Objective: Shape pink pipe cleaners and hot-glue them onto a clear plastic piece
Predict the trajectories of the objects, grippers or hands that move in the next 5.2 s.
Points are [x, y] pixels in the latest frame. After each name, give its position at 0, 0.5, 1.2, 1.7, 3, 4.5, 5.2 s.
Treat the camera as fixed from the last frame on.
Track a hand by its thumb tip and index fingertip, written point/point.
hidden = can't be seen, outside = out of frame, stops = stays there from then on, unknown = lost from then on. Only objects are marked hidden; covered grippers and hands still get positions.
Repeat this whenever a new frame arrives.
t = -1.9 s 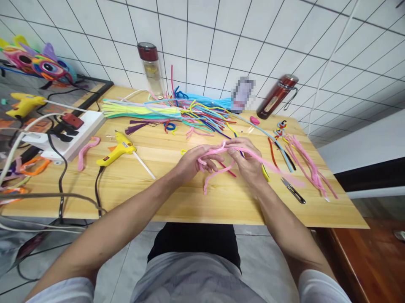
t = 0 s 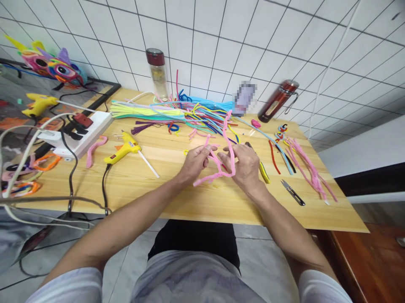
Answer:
twisted pink pipe cleaners: [219, 170] [224, 172] [205, 165] [210, 166] [219, 176] [208, 164] [206, 164]
single pink pipe cleaner: [230, 150] [238, 151] [224, 149] [227, 153] [227, 149] [239, 141] [237, 143]
left hand: [212, 144]/[215, 151] [217, 148]/[216, 162] [205, 136]/[210, 144] [201, 133]/[208, 141] [224, 159]/[218, 155] [242, 151]/[244, 153] [235, 154]/[237, 151]
right hand: [218, 154]/[226, 159] [214, 153]/[210, 147] [219, 149]/[221, 153] [227, 144]/[229, 151] [234, 138]/[235, 144] [243, 119]/[246, 136] [245, 128]/[241, 140]

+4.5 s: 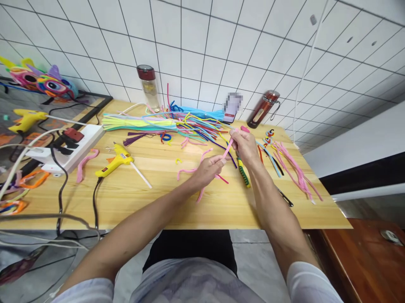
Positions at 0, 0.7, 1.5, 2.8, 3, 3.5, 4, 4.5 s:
twisted pink pipe cleaners: [200, 172] [198, 171] [199, 174] [192, 178] [193, 179] [194, 166] [191, 171] [191, 174]
single pink pipe cleaner: [228, 149] [226, 150] [222, 151] [230, 150] [239, 148] [236, 156] [231, 170] [233, 180]
left hand: [230, 158]/[233, 160] [224, 161]/[227, 158] [224, 157]/[222, 161] [233, 172]/[230, 181] [233, 173]/[234, 181] [213, 147]/[217, 151] [218, 148]/[214, 155] [219, 149]/[215, 159]
right hand: [230, 129]/[234, 144] [232, 137]/[229, 148] [221, 141]/[222, 152] [232, 132]/[227, 143] [246, 128]/[239, 137] [230, 134]/[228, 141] [218, 157]/[217, 161] [220, 162]/[217, 169]

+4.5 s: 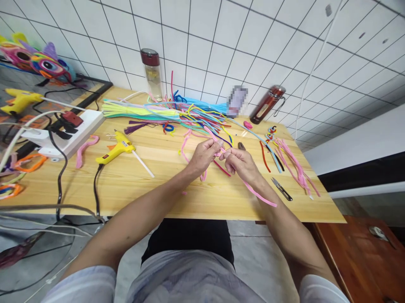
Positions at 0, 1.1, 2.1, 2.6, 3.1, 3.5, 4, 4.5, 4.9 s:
twisted pink pipe cleaners: [195, 165] [198, 165] [203, 169] [201, 168] [205, 170] [207, 168] [210, 169] [207, 165] [218, 167]
single pink pipe cleaner: [237, 172] [239, 174] [242, 179] [225, 168] [296, 159] [301, 168] hidden hidden hidden
left hand: [225, 140]/[219, 151] [222, 138]/[219, 150] [238, 158]/[229, 162] [228, 148]/[220, 156] [234, 157]/[229, 157] [235, 161]/[230, 156] [227, 148]/[223, 142] [221, 140]/[216, 138] [217, 135]/[219, 137]
right hand: [224, 154]/[221, 161] [225, 160]/[222, 168] [238, 171]/[231, 179] [225, 173]/[221, 179] [290, 162]/[283, 163] [301, 165]/[303, 164] [218, 172]/[218, 165] [207, 161]/[210, 164] [215, 153]/[213, 158]

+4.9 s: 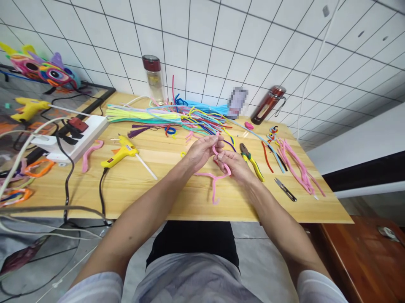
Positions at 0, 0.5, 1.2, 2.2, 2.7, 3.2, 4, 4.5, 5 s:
twisted pink pipe cleaners: [220, 168] [211, 171] [214, 169] [216, 168] [207, 174] [216, 169] [207, 170] [210, 172] [216, 174]
left hand: [219, 137]/[221, 138] [209, 132]/[209, 135] [195, 121]/[198, 126] [188, 116]/[194, 122] [191, 122]/[194, 128] [194, 120]/[202, 127] [200, 123]/[206, 133] [204, 131]/[208, 135] [211, 135]/[214, 139]
right hand: [217, 155]/[215, 160] [210, 160]/[207, 163] [208, 160]/[205, 164] [213, 162]/[210, 165] [206, 166]/[202, 171] [210, 162]/[208, 166] [210, 146]/[210, 149] [253, 164]/[253, 164] [259, 128]/[261, 128]

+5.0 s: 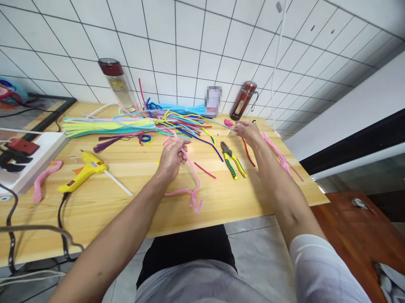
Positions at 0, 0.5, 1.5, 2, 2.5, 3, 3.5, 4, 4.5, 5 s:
twisted pink pipe cleaners: [196, 178] [202, 173] [201, 174] [204, 172] [201, 173] [201, 174] [200, 174] [196, 178] [192, 178] [193, 175]
left hand: [184, 139]/[189, 143] [183, 134]/[189, 145] [177, 129]/[180, 142] [184, 134]/[184, 142] [182, 137]/[180, 142] [173, 138]/[170, 143] [178, 136]/[173, 140] [174, 138]/[170, 144] [165, 129]/[163, 138] [159, 132]/[157, 138]
right hand: [235, 124]/[237, 124] [190, 159]/[193, 168] [190, 161]/[190, 167] [192, 158]/[192, 164] [191, 162]/[190, 167] [190, 163]/[189, 168] [190, 163]/[188, 168] [184, 166]/[183, 171] stops

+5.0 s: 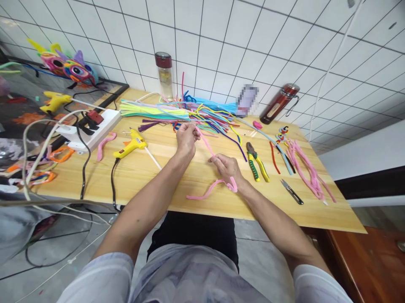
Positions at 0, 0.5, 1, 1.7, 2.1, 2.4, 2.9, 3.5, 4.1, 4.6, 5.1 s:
twisted pink pipe cleaners: [218, 167] [222, 164] [212, 160] [210, 162] [225, 154] [226, 156] [234, 158] [240, 165] [240, 161] [242, 158] [242, 156]
left hand: [194, 122]/[192, 127] [218, 127]/[217, 135] [208, 121]/[210, 132] [196, 113]/[200, 122] [232, 141]/[223, 148] [234, 144]/[224, 151] [243, 158]/[239, 165] [246, 165]/[239, 173] [243, 164]/[238, 171] [244, 162]/[238, 169] [242, 158]/[236, 161]
right hand: [211, 158]/[207, 164] [216, 154]/[213, 159] [210, 160]/[207, 165] [209, 164]/[207, 170] [228, 146]/[221, 156] [236, 140]/[227, 145] [245, 135]/[240, 139] [256, 130]/[249, 139] [257, 131]/[246, 139] [248, 135]/[239, 141] [252, 135]/[241, 138]

